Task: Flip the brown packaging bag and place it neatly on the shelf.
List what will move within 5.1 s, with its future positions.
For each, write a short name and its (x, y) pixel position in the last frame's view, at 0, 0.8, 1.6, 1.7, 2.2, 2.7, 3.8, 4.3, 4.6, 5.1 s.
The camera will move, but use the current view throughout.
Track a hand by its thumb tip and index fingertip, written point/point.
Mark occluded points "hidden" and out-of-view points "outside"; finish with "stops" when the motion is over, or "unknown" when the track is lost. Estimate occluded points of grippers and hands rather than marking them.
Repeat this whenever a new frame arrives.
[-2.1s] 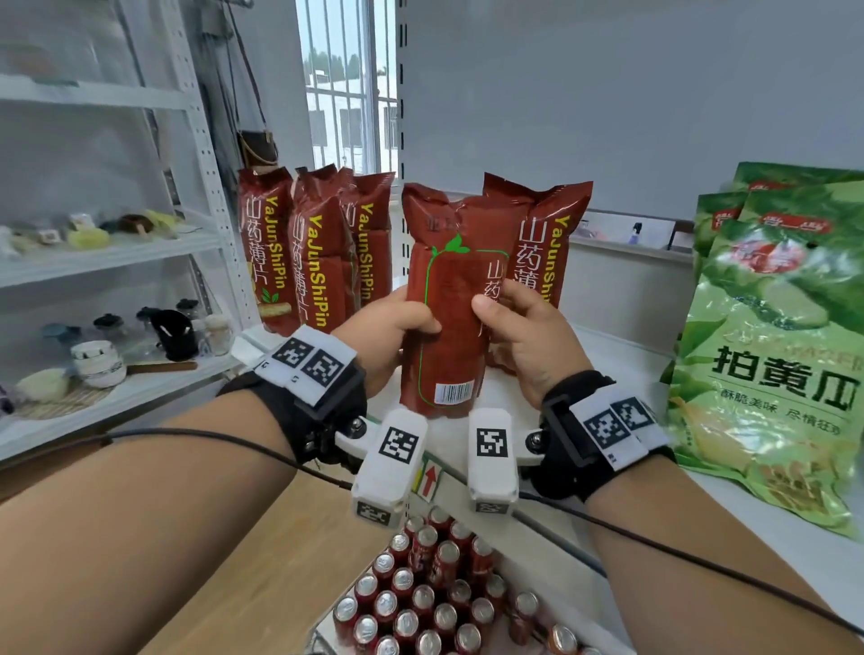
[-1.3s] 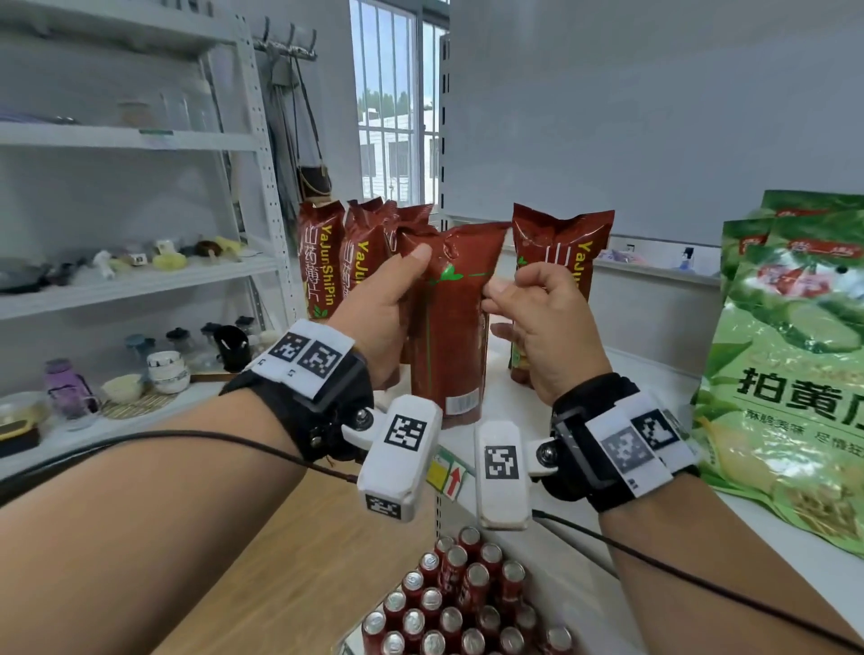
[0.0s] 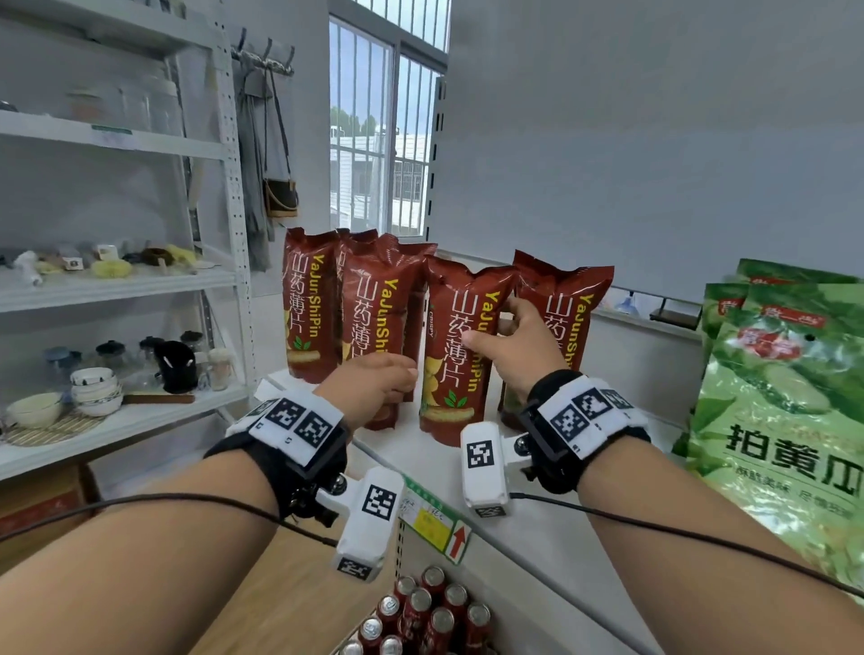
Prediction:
brown yam chips bag: (462, 348) (479, 337) stops
brown yam chips bag: (560, 324) (567, 342) (637, 415) (635, 414) (617, 402) (614, 388) (599, 368) (626, 381) (634, 396) (640, 400)
left hand: (411, 371)/(420, 366) (490, 361)/(497, 358) (575, 299)/(593, 309) (571, 301)/(586, 311) (593, 407)/(583, 380) (593, 372)/(550, 353) (602, 378)/(591, 385) (600, 392)/(617, 359) (641, 365)/(629, 333) (613, 295)/(642, 320)
right hand: (460, 329)/(490, 298) (562, 326)/(579, 315) (657, 322)/(654, 319) (660, 322)/(654, 320) (614, 388)/(628, 372) (627, 378)/(625, 390) (622, 384)/(621, 370) (624, 383)/(634, 361) (637, 376)/(659, 344) (660, 352)/(667, 340)

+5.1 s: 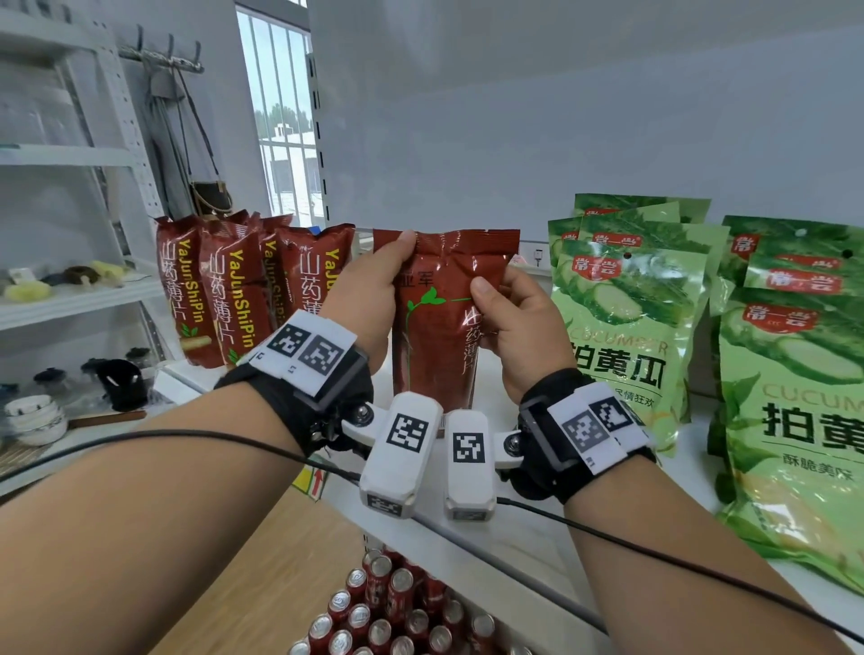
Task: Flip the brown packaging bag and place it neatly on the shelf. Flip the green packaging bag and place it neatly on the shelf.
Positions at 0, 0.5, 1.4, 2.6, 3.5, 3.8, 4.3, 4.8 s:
brown yam chips bag: (441, 324) (417, 339) (284, 327) (304, 329) (319, 370) stops
green cucumber snack bag: (624, 344) (624, 344) (624, 344) (624, 344) (624, 344) (610, 352) (595, 343) (592, 343)
left hand: (414, 234)/(443, 253) (361, 240)/(423, 273) (233, 294)/(237, 290) (262, 348)/(214, 302) (381, 315)/(380, 304) (516, 355)/(510, 335) (554, 286)/(553, 313) (533, 254)/(540, 246)
right hand: (468, 281)/(468, 269) (398, 340)/(438, 293) (283, 331)/(303, 287) (283, 378)/(327, 339) (562, 317)/(592, 301) (644, 353)/(689, 335) (659, 301)/(659, 310) (663, 250)/(657, 267)

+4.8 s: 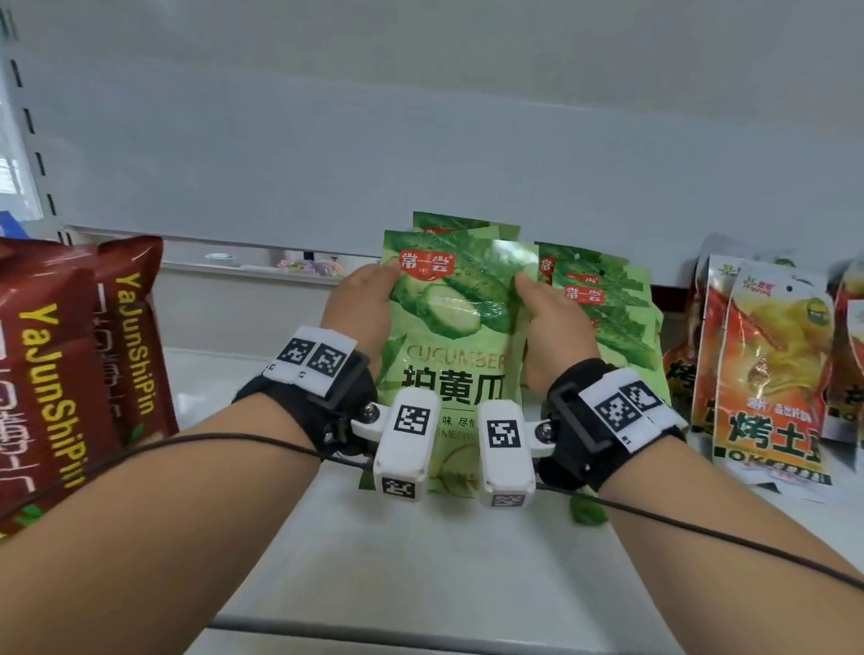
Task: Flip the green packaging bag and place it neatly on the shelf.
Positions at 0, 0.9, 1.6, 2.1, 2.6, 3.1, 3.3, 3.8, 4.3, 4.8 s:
green cucumber snack bag: (452, 362) (448, 353) (422, 305) (422, 310) (408, 295) (501, 271) (481, 290) (444, 310) (428, 324) (455, 331)
left hand: (388, 276)/(390, 266) (403, 354)/(414, 353) (390, 341)/(402, 344) (395, 344)/(403, 341) (387, 337)/(393, 332) (342, 305)/(414, 322) (383, 333)/(383, 316) (396, 353)/(394, 328) (392, 360)/(400, 339) (407, 334)/(414, 331)
right hand: (509, 276)/(500, 289) (482, 357)/(479, 358) (453, 381)/(457, 380) (438, 406)/(455, 373) (453, 384)/(478, 355) (422, 389)/(432, 343) (445, 384)/(437, 354) (450, 367)/(448, 358) (448, 379)/(445, 362) (483, 332)/(476, 326)

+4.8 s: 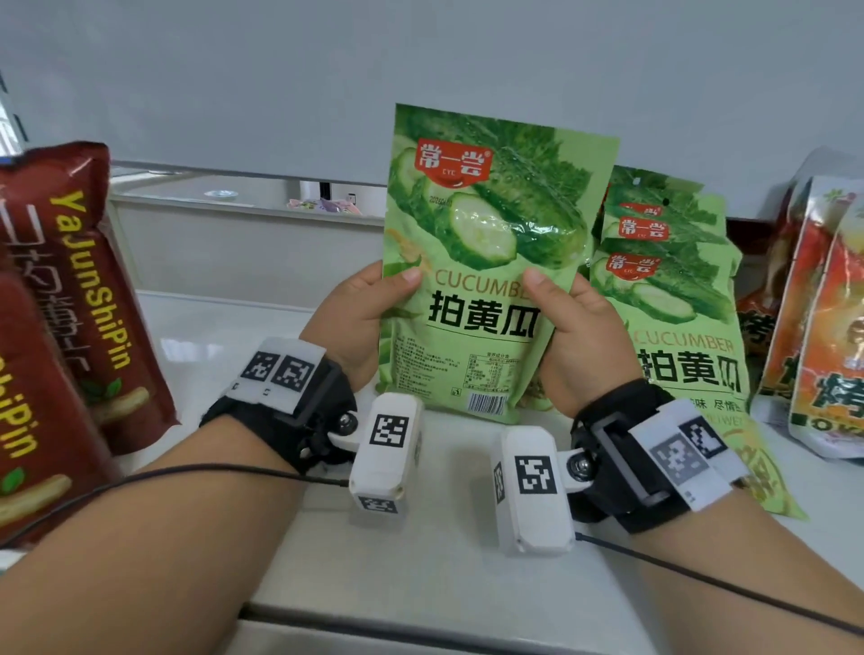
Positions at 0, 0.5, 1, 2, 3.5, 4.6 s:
green cucumber snack bag: (486, 270) (532, 271) (453, 258) (346, 325) (320, 322) (320, 322)
green cucumber snack bag: (536, 264) (536, 264) (536, 264) (513, 281) (525, 272) (476, 234)
left hand: (425, 276)/(434, 273) (433, 205)/(451, 199) (326, 158)/(383, 181) (268, 321)/(255, 288) (461, 217)/(482, 220) (438, 291)/(447, 287)
right hand: (520, 273)/(511, 265) (555, 239)/(548, 235) (449, 293)/(445, 265) (509, 316)/(538, 296) (556, 272)/(555, 264) (491, 343)/(497, 307)

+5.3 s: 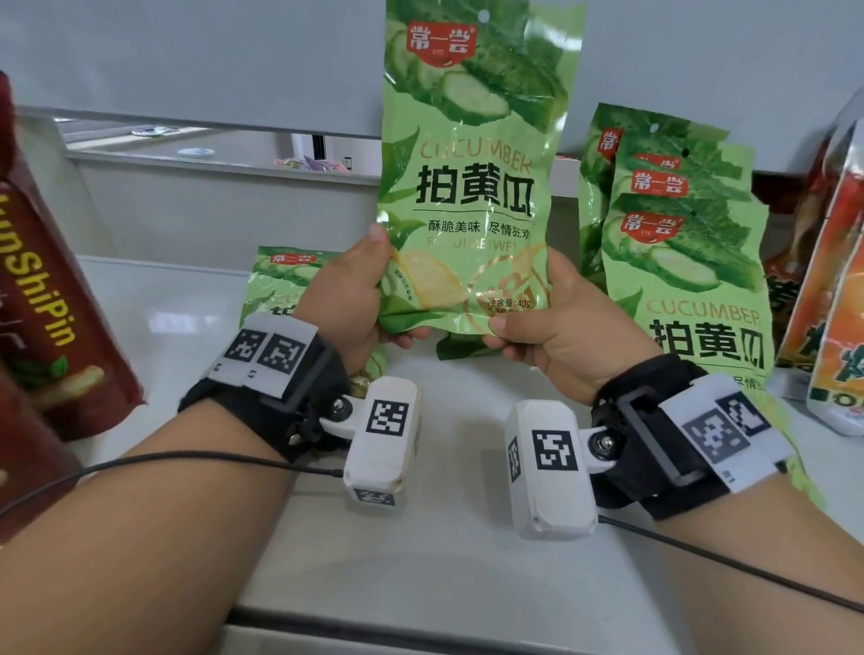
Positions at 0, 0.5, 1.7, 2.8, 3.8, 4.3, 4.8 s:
green cucumber snack bag: (473, 169) (466, 131) (496, 186) (505, 228) (593, 210) (340, 256) (296, 336)
green cucumber snack bag: (462, 347) (462, 347) (462, 347) (462, 347) (462, 347) (462, 347) (484, 228)
left hand: (375, 222)/(417, 245) (379, 205)/(436, 219) (426, 258)/(430, 246) (424, 235)/(445, 218) (309, 79)/(419, 132) (310, 299)/(305, 281) (351, 332)/(309, 244)
right hand: (486, 325)/(495, 260) (483, 259)/(513, 241) (470, 318)/(490, 274) (540, 233)/(530, 218) (441, 276)/(465, 214) (473, 268)/(503, 243) (491, 304)/(548, 269)

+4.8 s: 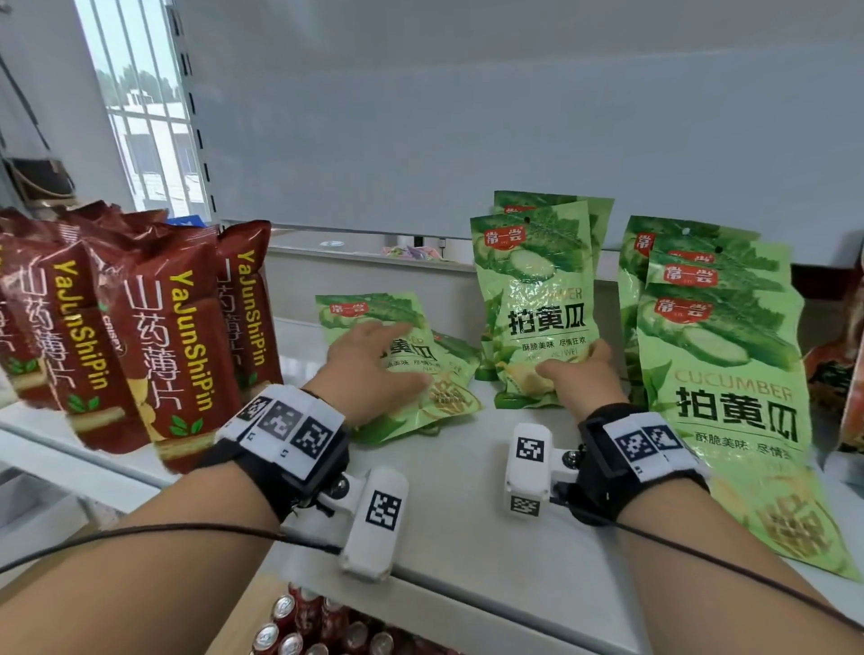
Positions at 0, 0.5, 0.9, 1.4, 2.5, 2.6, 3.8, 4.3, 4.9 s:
green cucumber snack bag: (394, 365) (389, 357) (353, 333) stops
green cucumber snack bag: (537, 305) (522, 321) (548, 266) (534, 261) (528, 296) (529, 305) (504, 321) (558, 311) (564, 291)
left hand: (427, 375)/(405, 312) (402, 388)/(421, 342) (497, 333)/(464, 307) (480, 317)/(479, 313) (488, 329)/(498, 327) (490, 338)/(499, 333) (436, 229)/(488, 255) (480, 278)/(473, 254) (493, 310)/(508, 310)
right hand: (541, 366)/(595, 341) (541, 360)/(554, 362) (572, 314)/(591, 318) (519, 371)/(549, 344) (558, 336)/(556, 327) (567, 325)/(565, 318) (537, 286)/(534, 279) (604, 283)/(576, 287) (588, 299)/(588, 286)

